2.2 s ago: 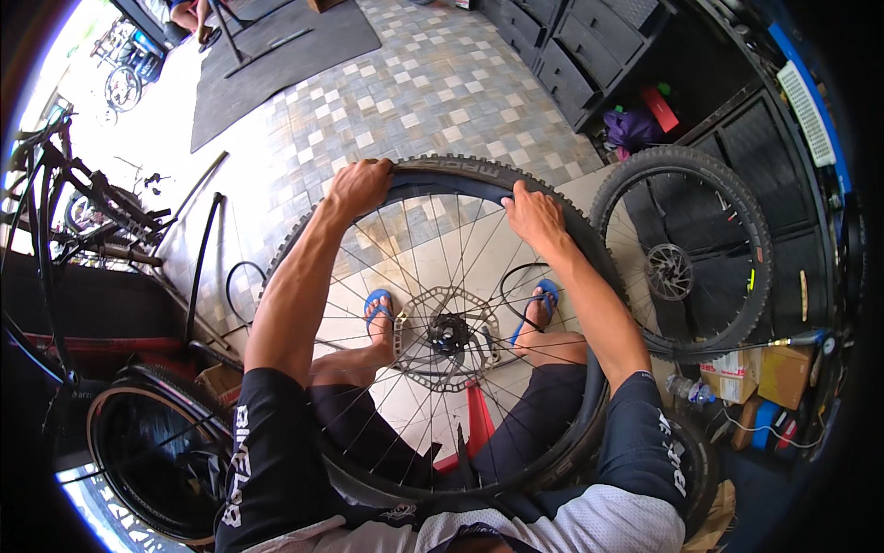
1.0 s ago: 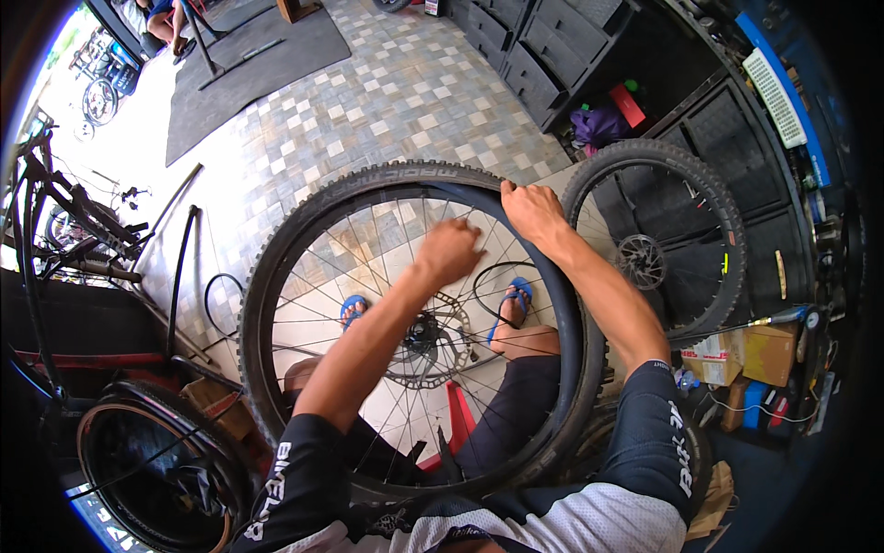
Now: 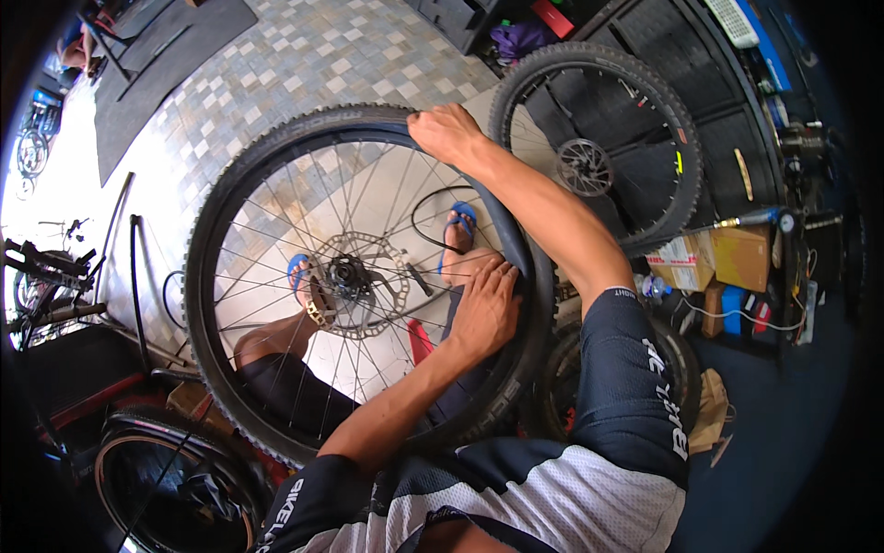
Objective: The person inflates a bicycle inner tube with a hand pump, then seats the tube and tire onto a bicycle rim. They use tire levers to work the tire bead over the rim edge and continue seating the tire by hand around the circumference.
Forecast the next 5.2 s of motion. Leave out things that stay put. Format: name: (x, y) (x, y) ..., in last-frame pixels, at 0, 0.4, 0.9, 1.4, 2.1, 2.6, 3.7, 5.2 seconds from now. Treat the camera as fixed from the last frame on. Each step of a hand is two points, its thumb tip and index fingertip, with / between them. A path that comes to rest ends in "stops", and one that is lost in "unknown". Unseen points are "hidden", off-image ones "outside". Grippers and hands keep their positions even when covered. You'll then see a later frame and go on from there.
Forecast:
left hand: (517, 304)/(514, 269) (519, 300)/(513, 272) (541, 299)/(523, 272) (538, 311)/(523, 273) (538, 309)/(539, 281) (512, 359)/(520, 329) (505, 350)/(503, 327) (505, 347)/(506, 329)
right hand: (428, 130)/(424, 125) (442, 115)/(438, 111) (450, 116)/(446, 103) (458, 121)/(451, 107) (455, 132)/(447, 120) (450, 145)/(447, 138) (415, 168)/(441, 149) (393, 181)/(426, 145)

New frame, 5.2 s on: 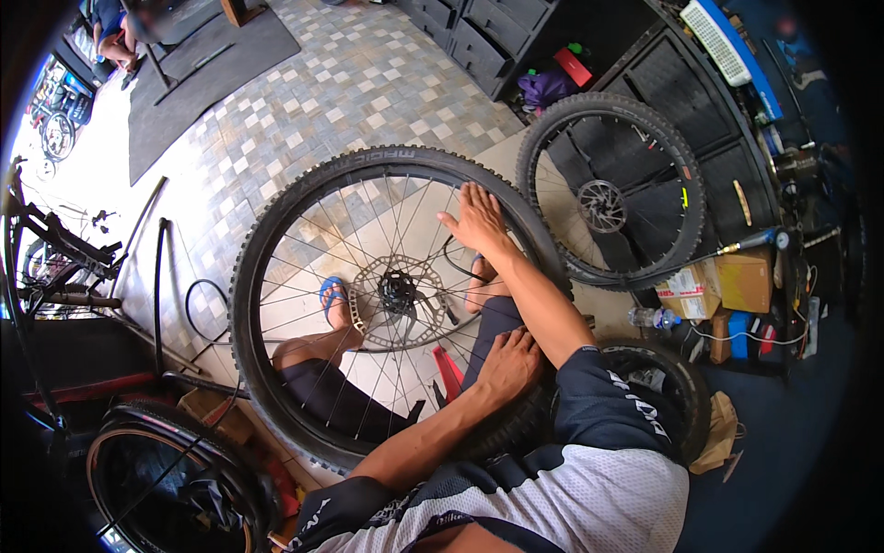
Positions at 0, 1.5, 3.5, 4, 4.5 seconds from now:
bicycle wheel with black knobby tire: (396, 294) (397, 294) (411, 327) (407, 315) (407, 313)
left hand: (534, 362)/(535, 346) (533, 353)/(531, 338) (300, 431)/(308, 420) (303, 434)/(310, 423) (300, 424)/(309, 421)
right hand: (437, 211)/(466, 181) (491, 243)/(503, 224) (548, 334)/(569, 300) (487, 470)/(504, 440) (487, 476)/(495, 449)

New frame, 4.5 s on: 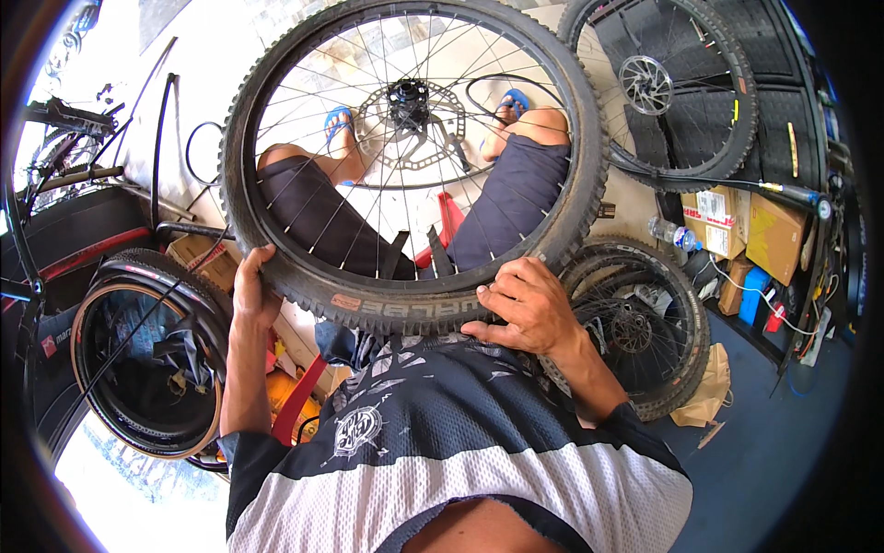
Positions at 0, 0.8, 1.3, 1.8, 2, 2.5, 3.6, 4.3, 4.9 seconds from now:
left hand: (267, 242)/(280, 241) (278, 246)/(268, 235) (311, 320)/(305, 271) (310, 337)/(313, 296) (325, 345)/(307, 300) (322, 345)/(291, 293) (368, 356)/(354, 308) (377, 351)/(348, 319) (388, 346)/(358, 316)
right hand: (469, 331)/(485, 298) (449, 258)/(440, 255) (448, 254)/(427, 222) (461, 274)/(493, 274) (455, 296)/(494, 286) (468, 338)/(495, 309) (471, 336)/(468, 313) (567, 164)/(593, 149) (549, 55)/(573, 35)

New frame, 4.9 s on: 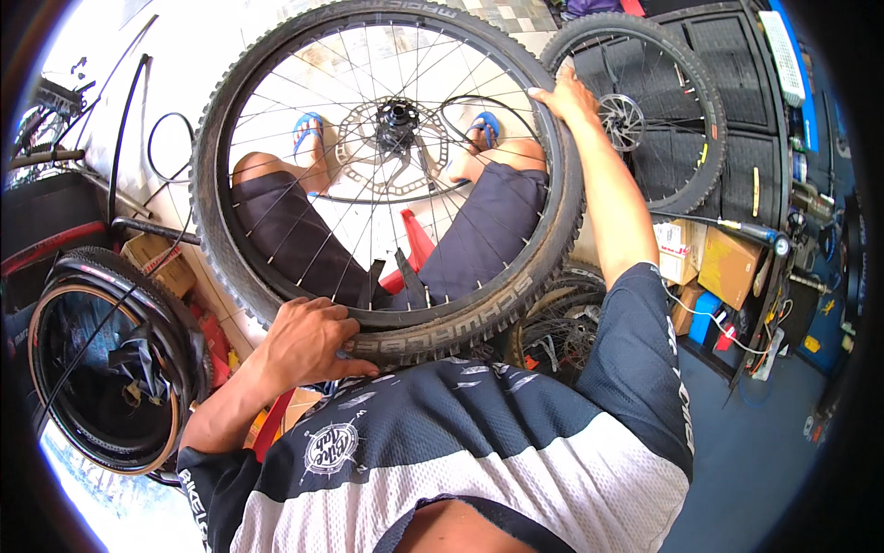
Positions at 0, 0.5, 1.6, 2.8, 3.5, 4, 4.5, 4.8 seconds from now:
bicycle wheel with black knobby tire: (395, 127) (407, 130) (403, 135) (408, 145) stops
left hand: (371, 372)/(338, 341) (365, 372)/(334, 341) (360, 339)/(324, 336) (386, 387)/(353, 366) (391, 388)/(356, 358) (370, 392)/(340, 355) (320, 376)/(271, 321) (292, 298)/(223, 265)
right hand: (536, 88)/(561, 71) (571, 107)/(585, 92) (437, 329)/(435, 293) (511, 352)/(515, 299) (533, 348)/(538, 330) (525, 346)/(514, 330) stops

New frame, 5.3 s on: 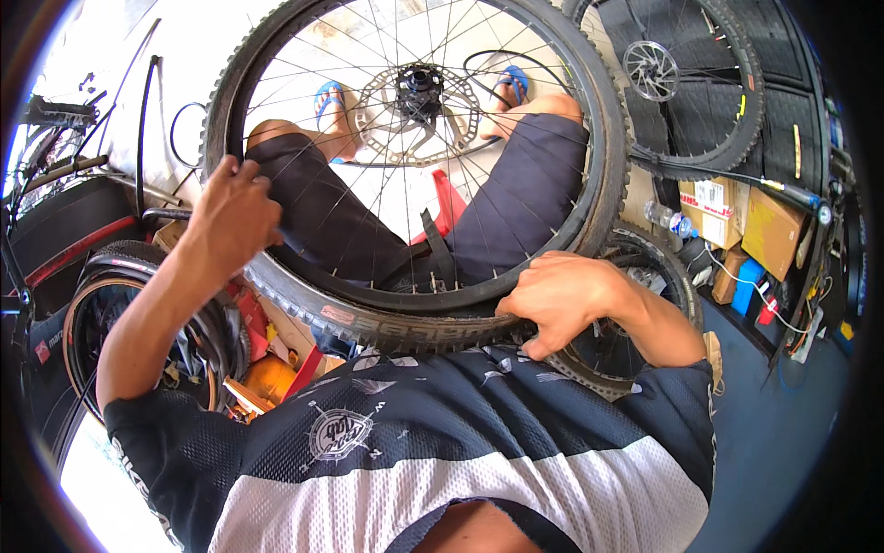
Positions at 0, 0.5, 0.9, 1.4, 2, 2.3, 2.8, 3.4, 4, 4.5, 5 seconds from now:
left hand: (277, 238)/(256, 218) (371, 330)/(372, 320) (372, 330)/(397, 319) (376, 337)/(402, 323) (369, 328)/(382, 322) (364, 325)/(373, 320) (360, 320)/(356, 318) (370, 289)/(371, 278) (408, 328)/(382, 287) (411, 320)/(385, 287) (372, 276)/(344, 238)
right hand: (539, 348)/(527, 313) (520, 336)/(495, 316) (516, 332)/(490, 325) (514, 331)/(477, 327) (489, 343)/(485, 317) (481, 346)/(502, 309) (496, 317)/(503, 273) (481, 301)/(481, 277) (464, 310)/(475, 280) (457, 311)/(478, 278) (445, 304)/(478, 280)

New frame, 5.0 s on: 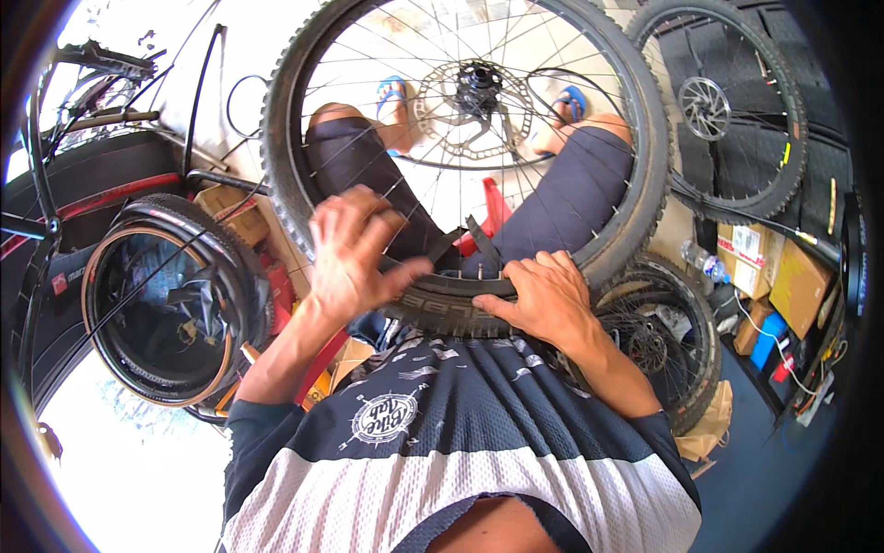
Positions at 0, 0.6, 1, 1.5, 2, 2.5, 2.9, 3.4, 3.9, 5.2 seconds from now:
left hand: (414, 264)/(394, 223) (296, 181)/(307, 191) (294, 186)/(314, 190) (287, 107)/(270, 133) (286, 91)/(262, 108) (294, 82)/(286, 89) (379, 274)/(381, 220) (513, 297)/(530, 238) (538, 289)/(542, 238) (567, 278)/(534, 260)
right hand: (480, 304)/(515, 287) (477, 302)/(514, 283) (476, 302)/(513, 283) (477, 303)/(518, 286) (475, 299)/(517, 283) (477, 297)/(518, 284) (476, 297)/(513, 283) (582, 246)/(596, 214) (619, 223)/(625, 209) (643, 165)/(634, 171)

